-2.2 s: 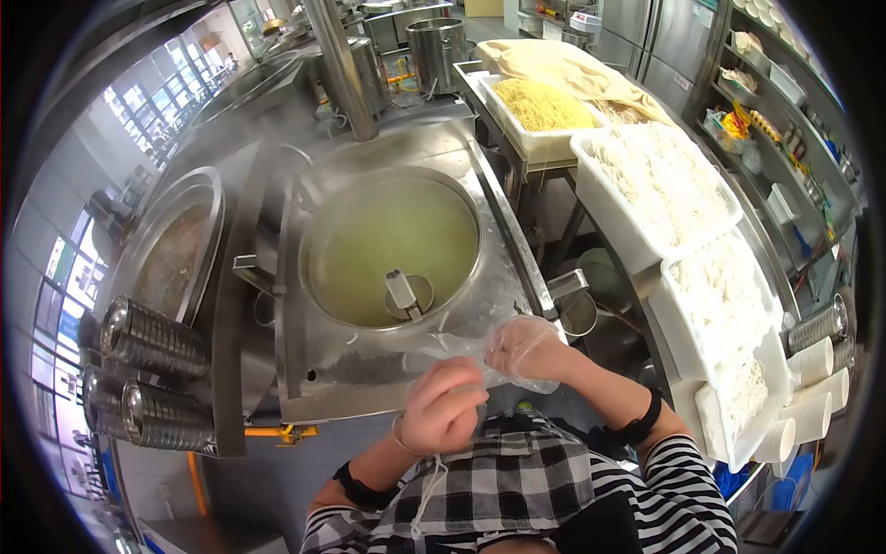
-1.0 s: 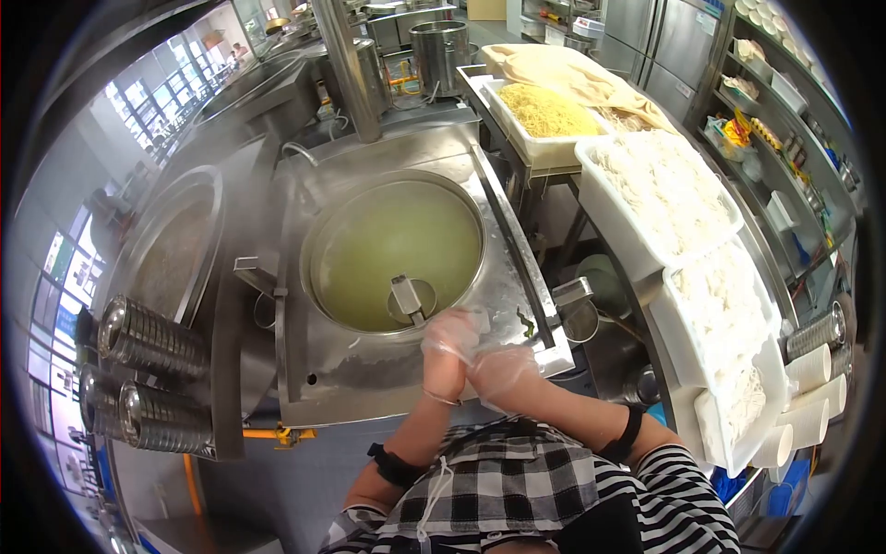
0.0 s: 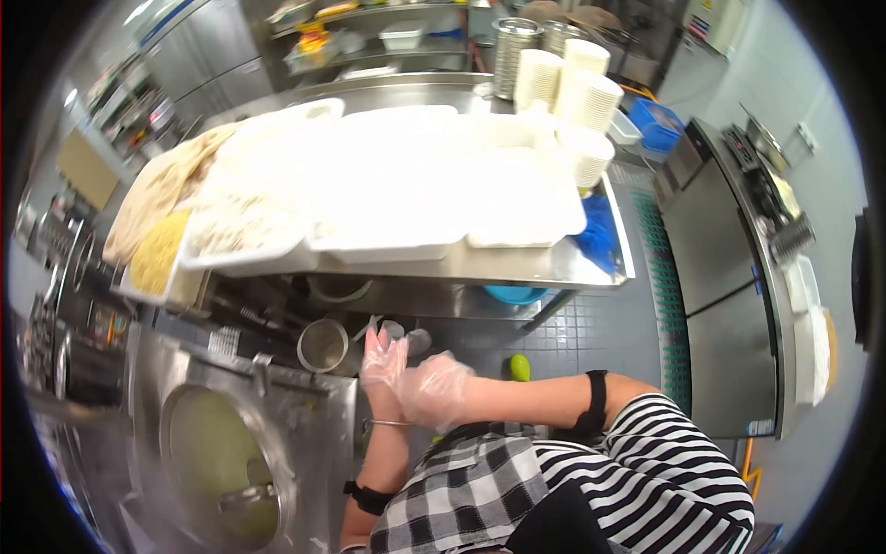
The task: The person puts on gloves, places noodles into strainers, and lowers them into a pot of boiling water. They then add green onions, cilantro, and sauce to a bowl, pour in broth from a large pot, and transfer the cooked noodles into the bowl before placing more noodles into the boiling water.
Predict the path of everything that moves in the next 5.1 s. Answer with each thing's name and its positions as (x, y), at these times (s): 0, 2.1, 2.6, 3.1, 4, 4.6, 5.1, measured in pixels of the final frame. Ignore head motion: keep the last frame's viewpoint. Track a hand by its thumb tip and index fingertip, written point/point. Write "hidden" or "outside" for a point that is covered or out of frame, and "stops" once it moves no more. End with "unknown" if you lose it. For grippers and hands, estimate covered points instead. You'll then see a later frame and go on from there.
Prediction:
wooden chopsticks: hidden hidden hidden (380, 387) (232, 480) (252, 473) (247, 465)

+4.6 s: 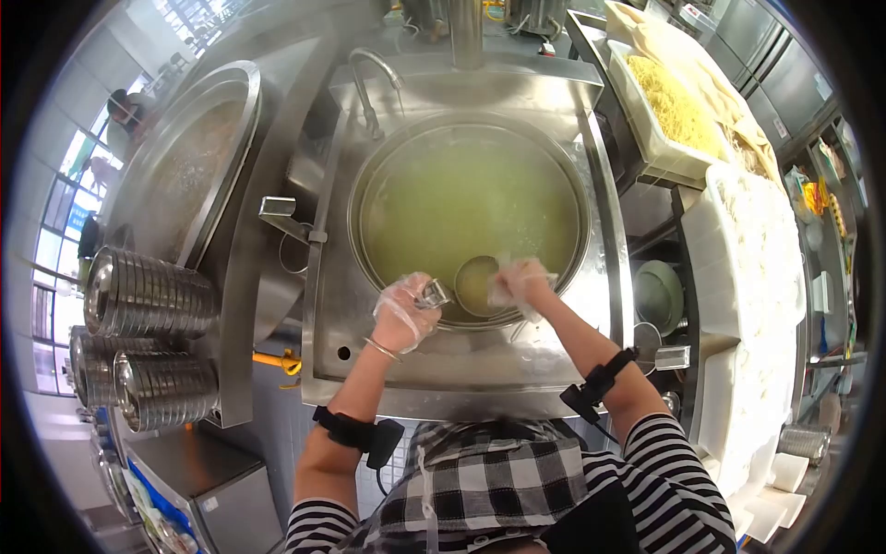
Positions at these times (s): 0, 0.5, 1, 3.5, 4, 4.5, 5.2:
metal noodle strainer basket: (478, 285) (477, 275) (464, 277) (479, 273) (485, 271) (449, 155) (461, 85)
wooden chopsticks: (501, 285) (505, 271) (506, 277) (574, 341) (574, 341) (574, 341) hidden
steel serving bowl: hidden hidden hidden (69, 371) (297, 390) (375, 340) (409, 317)
portion of cooked yellow noodles: (476, 289) (477, 284) (468, 293) (444, 311) (451, 317) (431, 320) (410, 324)
left hand: (434, 306)/(431, 288) (436, 320)/(430, 300) (417, 317)/(409, 301) (83, 413)/(85, 409) (305, 432)/(323, 420) (360, 383)/(366, 374) (392, 363)/(386, 341)
right hand: (501, 272)/(510, 282) (514, 274)/(511, 273) (537, 277)/(529, 282) (480, 407)/(476, 405) (502, 413)/(505, 420) (492, 393)/(490, 371) (490, 389)/(481, 386)

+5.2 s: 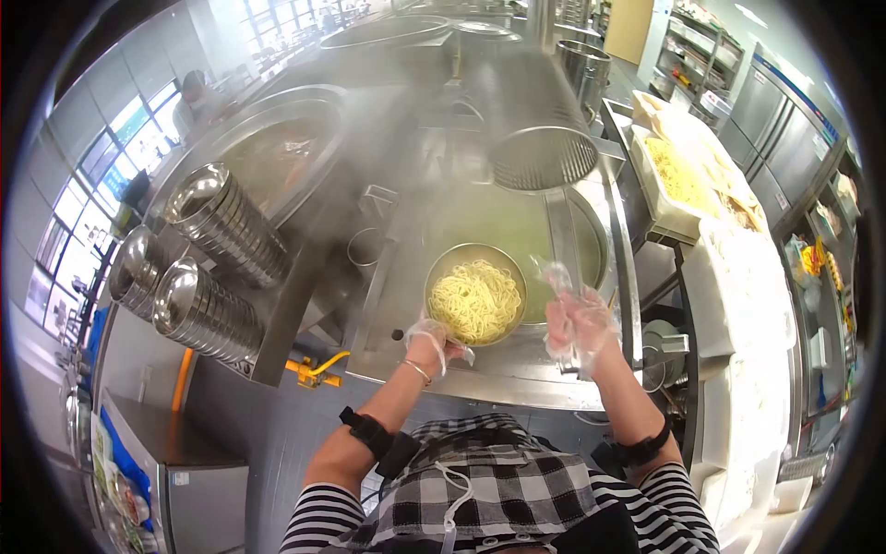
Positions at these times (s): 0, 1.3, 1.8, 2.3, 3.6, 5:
steel serving bowl: (475, 294) outside outside outside outside hidden
portion of cooked yellow noodles: (475, 299) outside outside outside outside hidden
left hand: (453, 330)/(450, 313) outside outside outside unknown
right hand: (558, 297)/(549, 301) (263, 545)/(259, 530) (190, 548)/(194, 546) (139, 544)/(138, 541) unknown

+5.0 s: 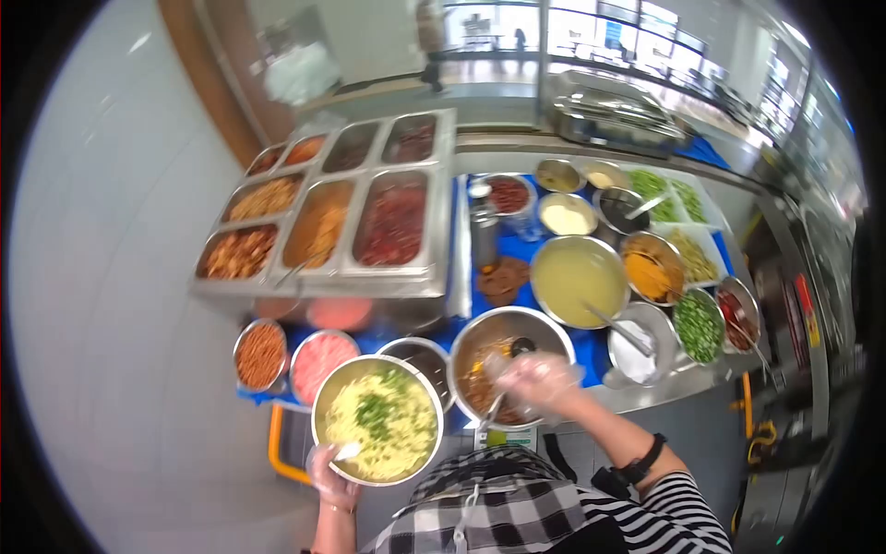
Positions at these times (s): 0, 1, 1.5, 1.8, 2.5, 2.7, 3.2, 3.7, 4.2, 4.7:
steel serving bowl: (378, 420) (617, 430) (724, 271) (678, 210) (661, 197) (682, 200) (772, 244) (814, 296) (803, 261) (795, 248)
portion of cooked yellow noodles: (379, 424) (610, 434) (716, 283) (673, 222) (659, 206) (680, 208) (769, 252) (812, 301) (801, 265) (793, 252)
handful of chopped green onions: (378, 407) (640, 422) (729, 257) (684, 196) (666, 185) (689, 188) hidden hidden hidden hidden
handful of cilantro: hidden hidden hidden hidden (663, 192) (683, 167) (770, 243) (811, 297) (800, 260) (793, 248)
left hand: (331, 454)/(334, 438) (580, 439)/(586, 420) (740, 282)/(714, 268) (699, 243)/(681, 206) (663, 197)/(648, 194) (677, 192)/(670, 192) (770, 235)/(765, 233) (816, 285)/(814, 285) (805, 257)/(801, 255) (796, 242)/(793, 240)
right hand: (501, 381)/(510, 383) (696, 445)/(702, 441) (738, 252)/(737, 246) (673, 216)/(670, 209) (665, 183)/(664, 187) (694, 166)/(693, 169) (801, 218)/(795, 214) (837, 280)/(834, 273) (825, 252)/(823, 249) (812, 227)/(810, 227)

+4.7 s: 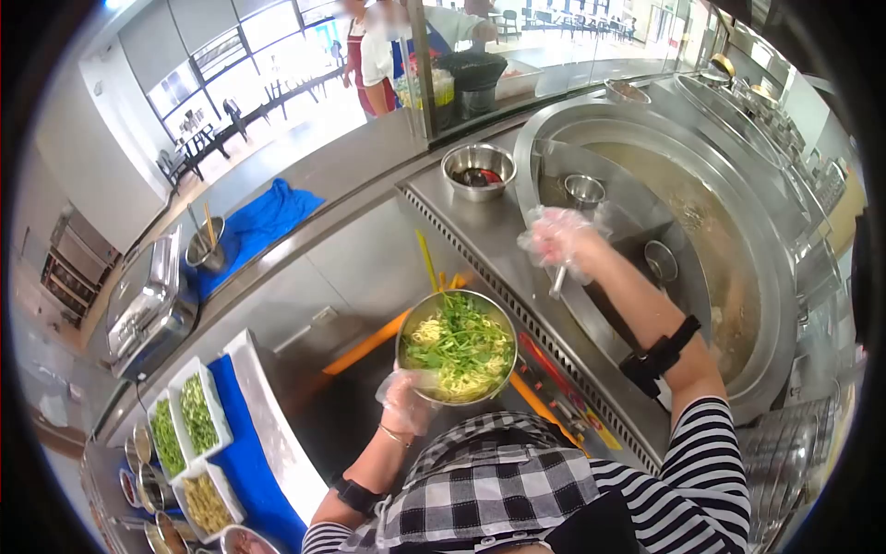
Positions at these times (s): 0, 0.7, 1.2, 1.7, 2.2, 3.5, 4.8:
steel serving bowl: (457, 346) (485, 235) (479, 239) stops
portion of cooked yellow noodles: (458, 355) (485, 246) (475, 253) stops
handful of cilantro: (460, 338) (490, 224) (484, 230) stops
steel chili sauce bowl: (478, 170) (478, 170) (475, 170) (467, 142) (471, 146) (487, 172) (466, 152)
small metal sauce spoon: hidden (469, 155) (461, 155) (475, 160) (494, 178) (501, 223) (492, 222)
left hand: (417, 377)/(425, 351) (456, 240)/(455, 227) (451, 169)/(447, 172) (444, 150)/(437, 152) (442, 152)/(431, 159) (445, 185)/(439, 188) (427, 161)/(420, 166)
right hand: (536, 223)/(536, 221) (501, 145)/(500, 153) (472, 149)/(468, 152) (500, 149)/(496, 154) (529, 165)/(524, 171) (517, 240)/(503, 219) (503, 226)/(494, 219)

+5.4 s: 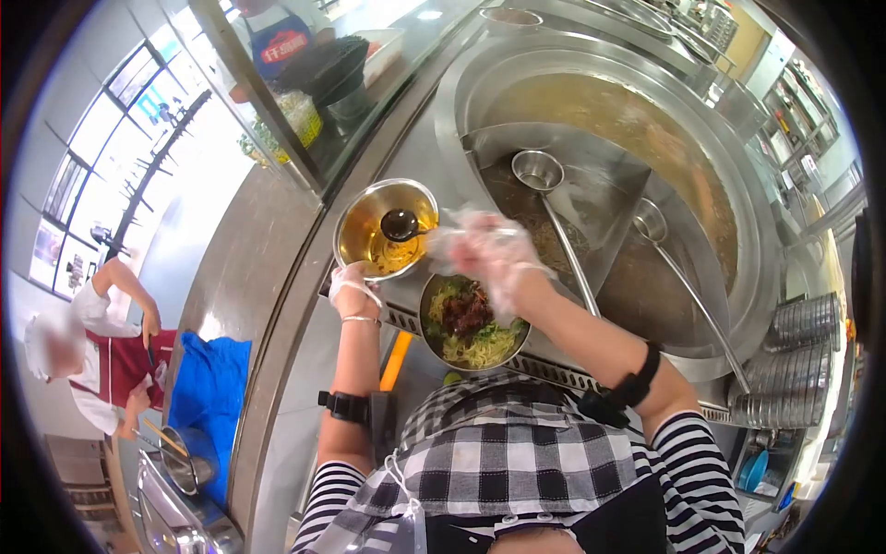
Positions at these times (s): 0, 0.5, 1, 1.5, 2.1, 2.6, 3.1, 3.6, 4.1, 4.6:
steel serving bowl: (475, 317) (475, 317) (474, 314) (487, 306) (583, 222) (587, 216) (585, 218) (555, 234) (328, 291) (249, 283)
portion of cooked yellow noodles: (476, 332) (476, 332) (473, 323) (482, 317) (582, 234) (586, 228) (585, 232) (554, 248) (336, 297) (256, 286)
handful of cilantro: (471, 302) (471, 302) (484, 300) (504, 291) (590, 217) (590, 222) (589, 226) (557, 250) (333, 308) (252, 289)
steel chili sauce bowl: (386, 229) (392, 188) stops
small metal sauce spoon: (410, 227) (388, 206) stops
long steel ladle: (680, 270) (681, 269) (680, 285) (669, 296) (716, 275) (693, 261) (691, 234) (704, 298) (670, 312) (661, 310)
left hand: (364, 261)/(355, 261) (377, 285)/(389, 295) (471, 363)/(464, 349) (465, 367)/(469, 334) (565, 249)/(552, 236) (567, 239)/(547, 218) (558, 236)/(559, 232) (528, 269)/(530, 255) (309, 337)/(314, 319) (247, 313)/(246, 307)
right hand: (465, 235)/(469, 220) (717, 325)/(730, 307) (715, 361)/(703, 357) (698, 369)/(700, 354) (753, 426)/(746, 408) (731, 429)/(729, 397) (722, 430)/(737, 384) (728, 442)/(716, 416) (701, 381)/(687, 378) (675, 358)/(668, 364)

